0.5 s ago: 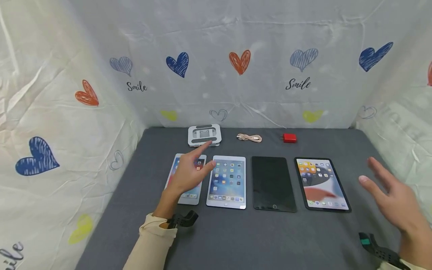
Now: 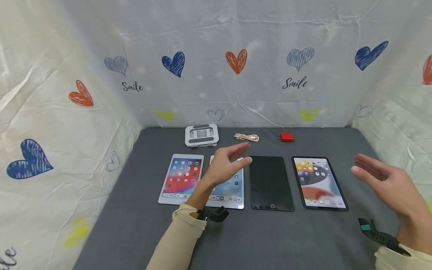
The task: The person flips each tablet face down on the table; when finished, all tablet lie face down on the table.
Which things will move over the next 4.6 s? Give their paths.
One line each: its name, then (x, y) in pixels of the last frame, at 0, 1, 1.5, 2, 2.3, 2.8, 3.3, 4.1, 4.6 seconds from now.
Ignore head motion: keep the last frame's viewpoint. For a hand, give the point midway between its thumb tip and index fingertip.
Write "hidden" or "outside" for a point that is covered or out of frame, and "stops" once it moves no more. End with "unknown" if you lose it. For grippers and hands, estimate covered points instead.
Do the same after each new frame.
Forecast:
gray tablet with thin black bezel and lit screen: (319, 183) (319, 183) (319, 183) (323, 183) (330, 182) (334, 179) (330, 175) (315, 173) (301, 174)
left hand: (248, 152) (291, 172) (299, 178) (303, 178) (307, 179) (305, 161) (314, 150) (310, 147) (289, 143)
right hand: (353, 161) (343, 175) (342, 177) (343, 175) (348, 173) (357, 166) (348, 158) (315, 153) (309, 160)

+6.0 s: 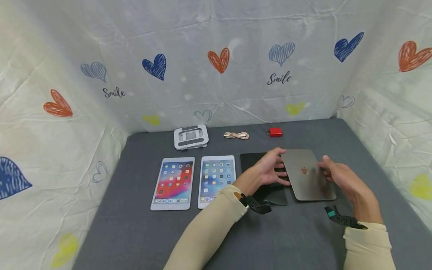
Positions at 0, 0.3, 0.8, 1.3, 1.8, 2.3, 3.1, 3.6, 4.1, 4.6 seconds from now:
dark gray tablet with unlit black screen: (263, 179) (263, 179) (263, 179) (263, 179) (263, 179) (263, 179) (278, 176) (279, 173) (274, 172) (266, 170)
left hand: (284, 155) (285, 156) (271, 155) (246, 156) (237, 168) (241, 171) (251, 168) (264, 157) (273, 148) (262, 147)
right hand: (321, 160) (324, 160) (317, 157) (295, 162) (282, 169) (278, 171) (294, 160) (294, 154) (284, 151) (269, 150)

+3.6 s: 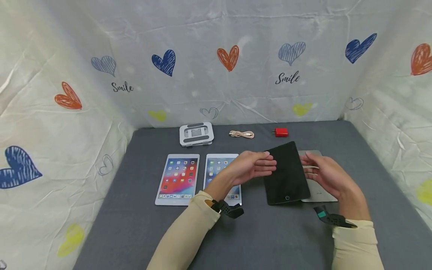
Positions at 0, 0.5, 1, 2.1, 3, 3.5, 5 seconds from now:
dark gray tablet with unlit black screen: (285, 173) (280, 172) (272, 170) (247, 173) (261, 178) (269, 179) (269, 180)
left hand: (270, 157) (280, 148) (268, 146) (230, 150) (240, 160) (248, 160) (200, 163)
right hand: (301, 155) (290, 151) (276, 149) (264, 163) (278, 172) (286, 172) (249, 168)

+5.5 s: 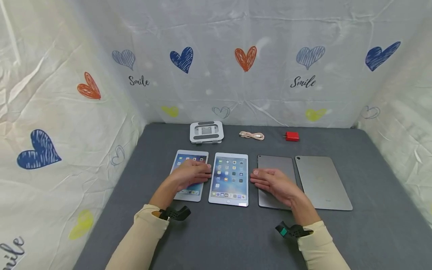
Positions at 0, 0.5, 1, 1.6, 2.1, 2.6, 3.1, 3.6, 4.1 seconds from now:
white and gold tablet with blue wallpaper: (229, 179) (231, 179) (248, 178) (254, 176) (248, 174) (241, 171) (233, 169) (226, 171) (224, 175)
left hand: (209, 167) (213, 168) (228, 167) (252, 157) (252, 154) (239, 149) (225, 147) (212, 149) (207, 157)
right hand: (252, 171) (255, 170) (266, 164) (270, 160) (261, 155) (248, 152) (242, 155) (246, 167) (246, 173)

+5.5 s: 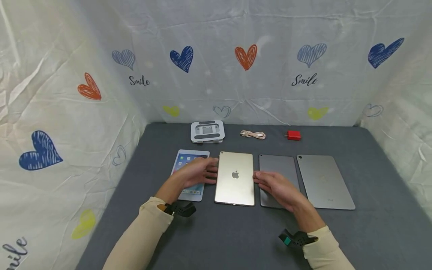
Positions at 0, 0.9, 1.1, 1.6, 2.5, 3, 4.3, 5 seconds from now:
white and gold tablet with red wallpaper: (188, 175) (188, 175) (188, 175) (188, 175) (195, 174) (206, 174) (200, 170) (185, 170)
left hand: (216, 162) (177, 161) (167, 161) (166, 163) (175, 162) (191, 156) (196, 146) (174, 144)
right hand: (254, 173) (225, 165) (217, 166) (209, 166) (212, 160) (223, 158) (202, 151) (187, 149)

